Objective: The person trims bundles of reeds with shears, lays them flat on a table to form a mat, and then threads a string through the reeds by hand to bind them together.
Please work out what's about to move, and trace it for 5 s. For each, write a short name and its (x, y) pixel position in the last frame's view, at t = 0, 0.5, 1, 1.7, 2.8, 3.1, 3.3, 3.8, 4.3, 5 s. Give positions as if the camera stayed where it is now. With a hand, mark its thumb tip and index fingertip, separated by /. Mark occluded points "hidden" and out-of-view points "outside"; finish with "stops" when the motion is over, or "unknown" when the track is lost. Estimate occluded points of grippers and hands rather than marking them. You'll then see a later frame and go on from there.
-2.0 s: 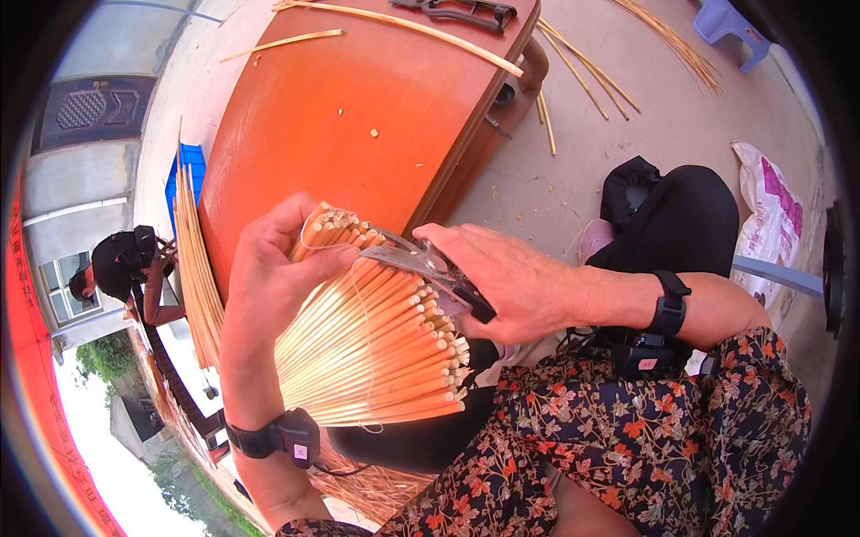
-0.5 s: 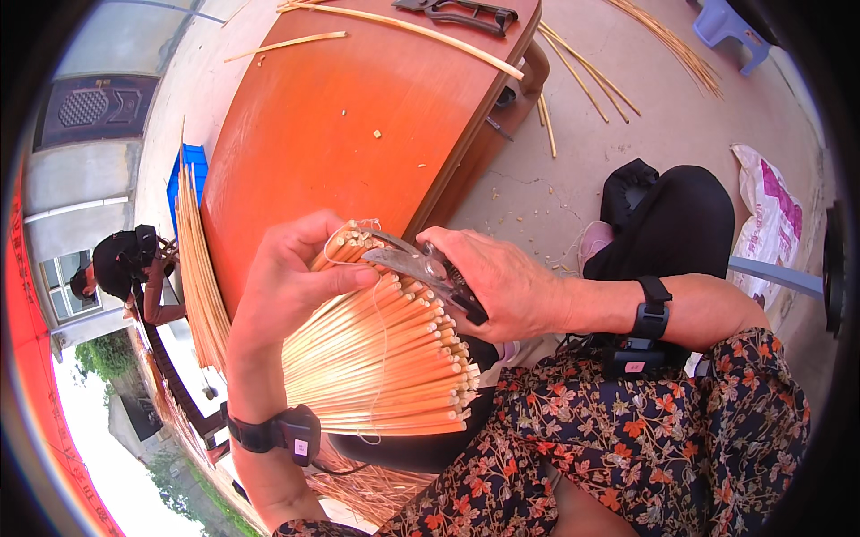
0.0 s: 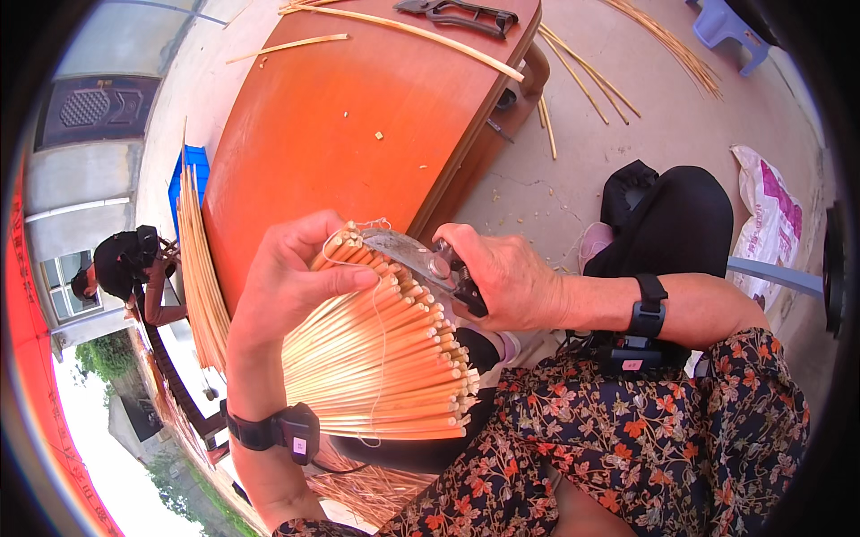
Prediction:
string-tied reed mat: (371, 352) (365, 358) (370, 369) (314, 289) (287, 307) (276, 318) (275, 317) (289, 286) (282, 289) (292, 292)
silver pruning shears with black and red handles: (433, 267) (442, 252) (428, 274) (466, 196) (470, 258) (445, 272) (444, 275) (408, 288) stops
left hand: (372, 277)/(363, 253) (369, 289)/(353, 257) (372, 298)/(362, 269) (311, 207)/(311, 191) (348, 288)/(330, 257) (331, 277)/(319, 255) (329, 306)/(313, 282) (306, 323)/(297, 303) (299, 324)/(289, 300) (307, 325)/(300, 298)
right hand: (449, 292)/(442, 239) (456, 287)/(436, 214) (438, 277)/(426, 222) (449, 236)/(430, 215) (459, 299)/(459, 259) (437, 320)/(434, 261) (445, 311)/(423, 244) (428, 304)/(380, 242) (424, 298)/(374, 238) (425, 302)/(401, 249)

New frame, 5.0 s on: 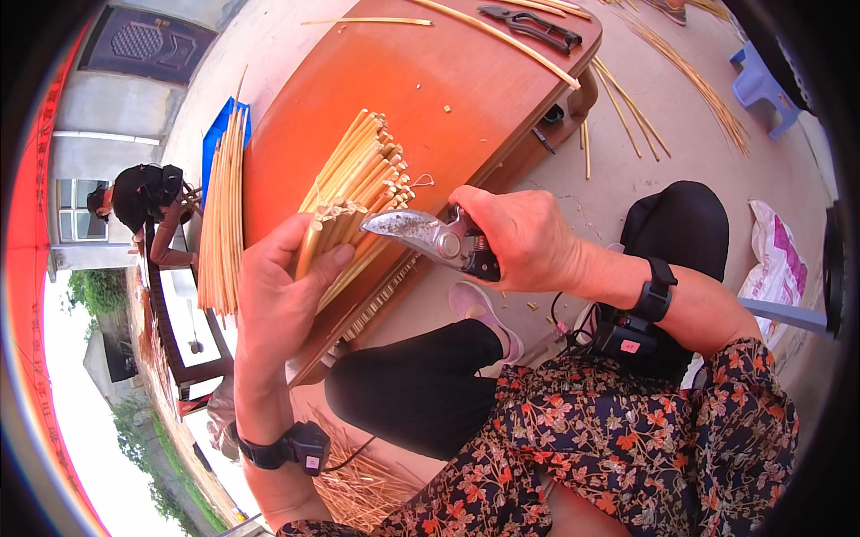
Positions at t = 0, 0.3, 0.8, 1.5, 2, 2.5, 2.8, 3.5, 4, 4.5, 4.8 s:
string-tied reed mat: (343, 215) (346, 216) (342, 214) (345, 207) (314, 214) (307, 210) (299, 207) (304, 197) (326, 196) (323, 220) (317, 212)
silver pruning shears with black and red handles: (451, 243) (460, 236) (456, 241) (452, 221) (487, 123) (466, 84) stops
dark iron shears: (529, 24) (529, 24) (529, 24) (529, 24) (529, 24) (529, 24) (500, 17) (474, 90) (460, 161) (456, 152) (450, 173)
left hand: (350, 251)/(347, 224) (351, 250)/(350, 223) (350, 249)/(346, 219) (349, 228)/(351, 201) (370, 207)/(362, 193) (374, 193)/(365, 179) (362, 194)/(351, 179) (337, 205)/(329, 192) (355, 204)/(346, 192) (381, 205)/(373, 190) (364, 205)/(354, 192)
right hand: (465, 260)/(459, 197) (465, 267)/(446, 181) (463, 252)/(453, 185) (459, 230)/(459, 176) (488, 163)/(497, 93) (451, 117)/(474, 67) (515, 29)/(528, 15) (467, 126)/(468, 131) (455, 204)/(452, 193) (461, 183)/(447, 176) (459, 218)/(433, 191)

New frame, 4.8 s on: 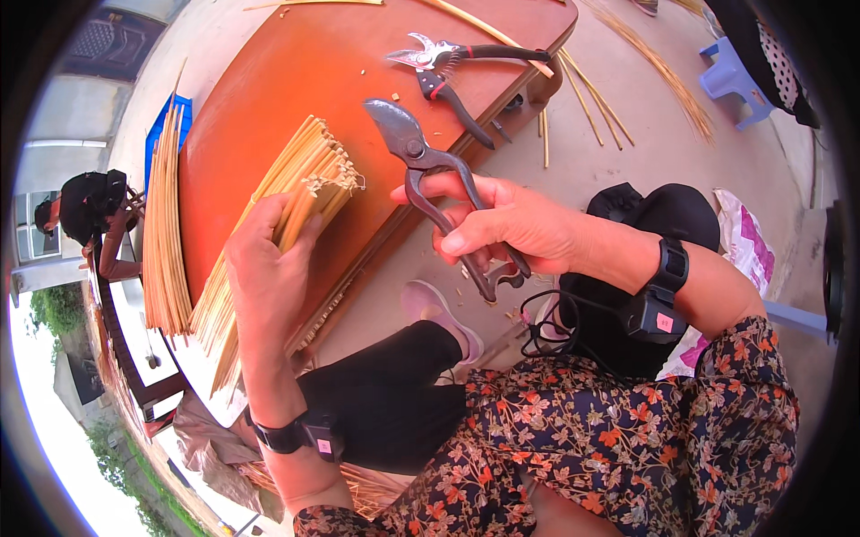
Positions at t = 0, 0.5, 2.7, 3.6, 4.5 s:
string-tied reed mat: (253, 235) (265, 214) (268, 191) (251, 294) (244, 324)
dark iron shears: (437, 181) (415, 192) (457, 82) outside outside
left hand: (313, 221)/(299, 204) (279, 240)/(265, 222) (282, 209)/(285, 181) (360, 276)/(350, 243) (278, 348)/(264, 326)
right hand: (447, 242)/(404, 200) (456, 254)/(407, 201) (483, 146)/(463, 64) (520, 11)/outside (400, 283)/(357, 279)

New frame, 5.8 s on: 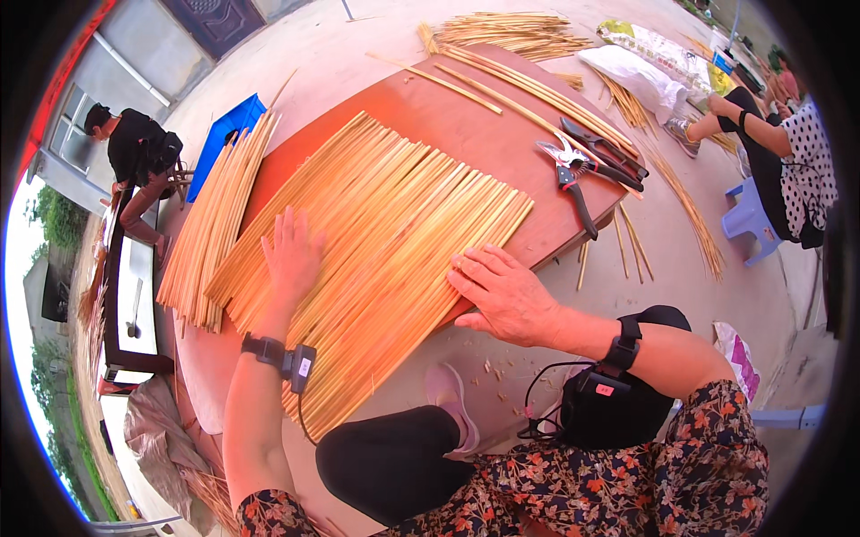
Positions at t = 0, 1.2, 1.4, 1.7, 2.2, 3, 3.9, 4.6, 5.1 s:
string-tied reed mat: (363, 255) (400, 229) (404, 235) (400, 239) (386, 269) (315, 349) (370, 267) (382, 248) (379, 247)
left hand: (320, 233)/(297, 209) (335, 204)/(305, 189) (335, 204)/(306, 188) (320, 208)/(296, 192) (277, 376)/(248, 362) (215, 380)/(228, 356) (254, 315)/(241, 299) (244, 298)/(230, 290) (254, 290)/(238, 280)
right hand: (461, 326)/(456, 275) (461, 280)/(465, 219) (470, 285)/(478, 221) (466, 291)/(474, 224) (472, 301)/(484, 238) (467, 311)/(469, 256) (460, 299)/(469, 249) (479, 210)/(487, 162) (461, 237)/(467, 184)

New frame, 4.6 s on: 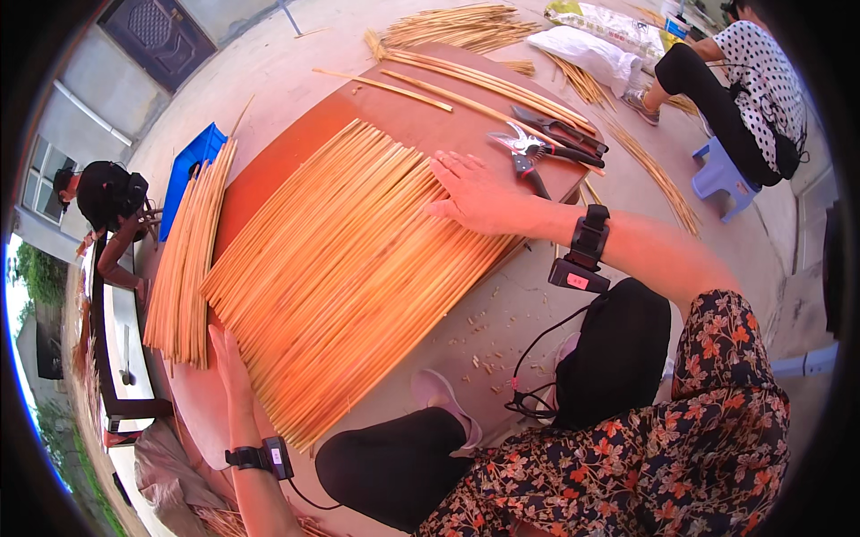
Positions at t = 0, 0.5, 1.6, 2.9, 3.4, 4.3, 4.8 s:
string-tied reed mat: (347, 266) (344, 266) (353, 259) (389, 296) (405, 300) (425, 280) (425, 280)
silver pruning shears with black and red handles: (527, 149) (527, 149) (527, 149) (544, 158) (557, 141) (573, 242) (581, 246)
left hand: (226, 333)/(212, 326) (234, 324)/(218, 315) (265, 327)/(237, 307) (466, 317)/(475, 311) (460, 324)/(462, 307) (537, 319)/(568, 326) (493, 297)/(527, 296)
right hand: (438, 213)/(440, 164) (424, 243)/(423, 189) (406, 178)/(420, 144) (576, 167)/(577, 157) (580, 179)/(576, 180) (645, 294)/(556, 284) (604, 320)/(558, 284)

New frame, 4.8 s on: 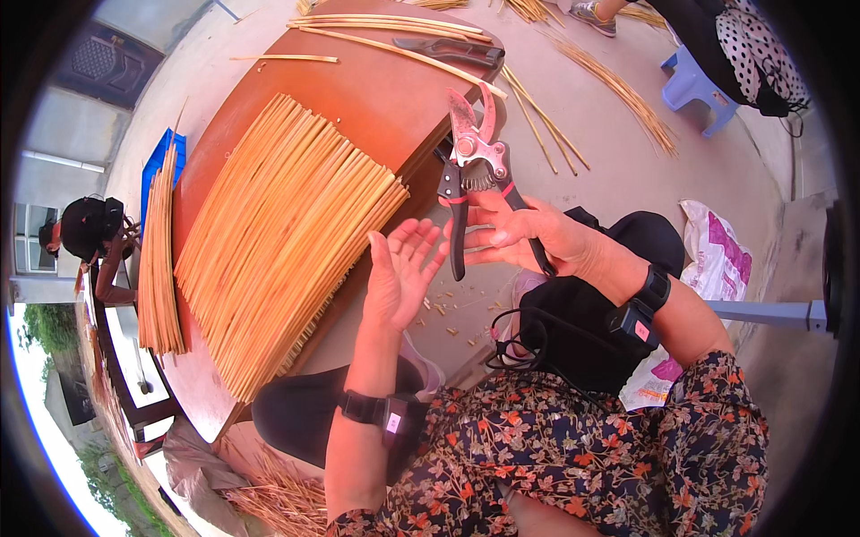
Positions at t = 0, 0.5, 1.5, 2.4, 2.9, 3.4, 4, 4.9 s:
string-tied reed mat: (275, 228) (292, 227) (301, 228) (303, 224) (306, 223) (311, 220) (320, 218) (326, 219)
silver pruning shears with black and red handles: (474, 158) (454, 240) (458, 247) stops
left hand: (377, 231)/(431, 225) (377, 213)/(385, 211) (396, 230)/(391, 216) (397, 231)/(392, 216) (399, 236)/(393, 221) (398, 237)/(392, 220) (400, 240)/(398, 219) (403, 240)/(402, 219)
right hand: (497, 243)/(445, 205) (466, 299)/(461, 272) (462, 300)/(469, 260) (462, 298)/(463, 259) (465, 299)/(473, 248) (467, 301)/(476, 250) (476, 289)/(488, 237) (465, 296)/(469, 246)

